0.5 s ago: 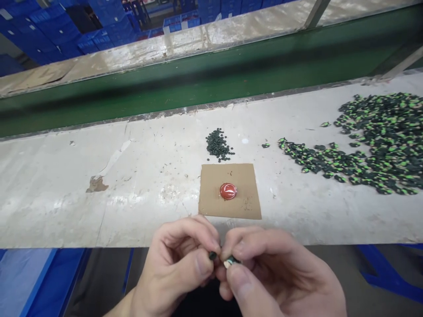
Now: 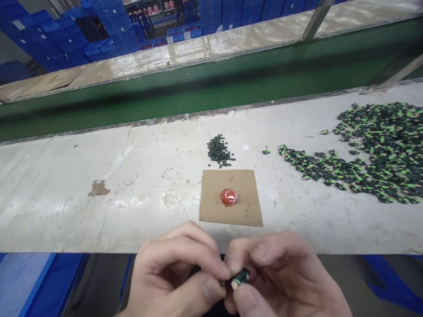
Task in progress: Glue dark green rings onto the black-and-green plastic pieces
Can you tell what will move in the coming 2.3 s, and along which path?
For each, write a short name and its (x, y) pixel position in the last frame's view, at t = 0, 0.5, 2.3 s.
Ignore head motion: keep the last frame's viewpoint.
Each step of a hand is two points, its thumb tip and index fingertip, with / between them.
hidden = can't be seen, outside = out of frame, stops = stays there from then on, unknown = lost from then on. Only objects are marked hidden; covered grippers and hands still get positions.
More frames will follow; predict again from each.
black-and-green plastic piece: (240, 279) (238, 281) (238, 219)
small dark green ring: (223, 284) (221, 287) (218, 222)
left hand: (225, 284)/(237, 283) (222, 285)/(227, 282) (210, 222)/(214, 219)
right hand: (220, 281)/(258, 269) (223, 277)/(263, 273) (236, 219)/(238, 217)

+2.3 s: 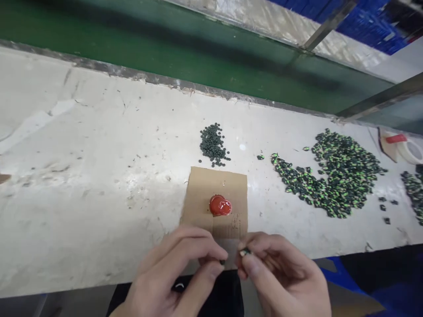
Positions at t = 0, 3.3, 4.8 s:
black-and-green plastic piece: (245, 253) (253, 225) (259, 287)
small dark green ring: (223, 262) hidden (241, 285)
right hand: (238, 249)/(247, 251) (257, 218)/(249, 217) (256, 278)/(275, 287)

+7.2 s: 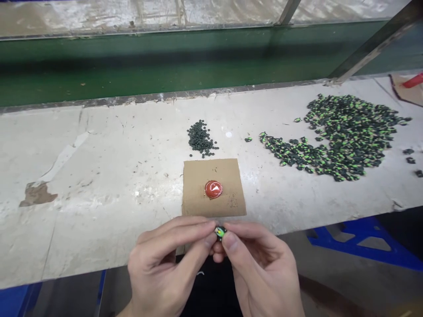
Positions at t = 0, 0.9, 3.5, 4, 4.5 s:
black-and-green plastic piece: (220, 232) (227, 228) (237, 224) (229, 226) (223, 230)
small dark green ring: hidden hidden hidden (204, 219) (212, 228)
left hand: (209, 235)/(229, 231) (219, 230)/(236, 225) unknown
right hand: (225, 237)/(225, 235) (232, 226)/(229, 225) (241, 228)/(240, 217) (230, 226)/(227, 223) (230, 230)/(230, 227)

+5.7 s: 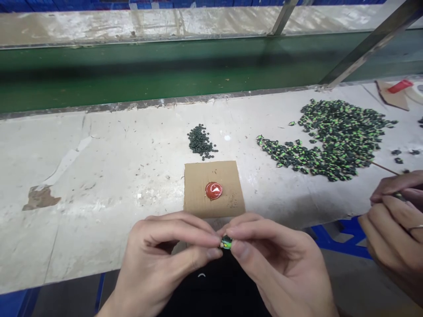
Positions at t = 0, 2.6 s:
black-and-green plastic piece: (226, 243) (218, 212)
left hand: (222, 245)/(223, 249) (211, 212)/(220, 210)
right hand: (229, 239)/(230, 243) (222, 212)/(216, 208)

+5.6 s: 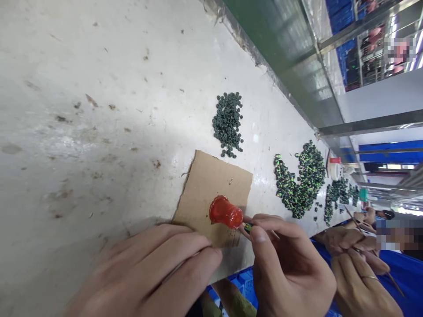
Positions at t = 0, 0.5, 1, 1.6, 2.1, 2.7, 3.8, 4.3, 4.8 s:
black-and-green plastic piece: (248, 228) (247, 228) (247, 229) (246, 228) (245, 232) (242, 233) hidden (244, 239) (244, 245)
right hand: (250, 225)/(252, 226) (250, 224)/(253, 227) (250, 226)/(254, 228) (248, 228)/(255, 230) (250, 234)/(256, 235) (247, 232)/(253, 233) unknown

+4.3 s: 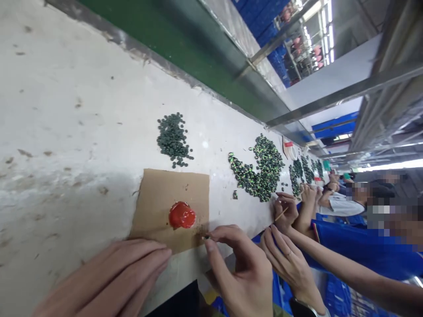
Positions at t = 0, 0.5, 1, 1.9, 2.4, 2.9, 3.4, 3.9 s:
black-and-green plastic piece: (206, 237) (203, 243) (249, 315) outside outside outside outside outside
right hand: (211, 243)/(210, 241) (208, 245)/(206, 250) (246, 302)/(255, 313) unknown

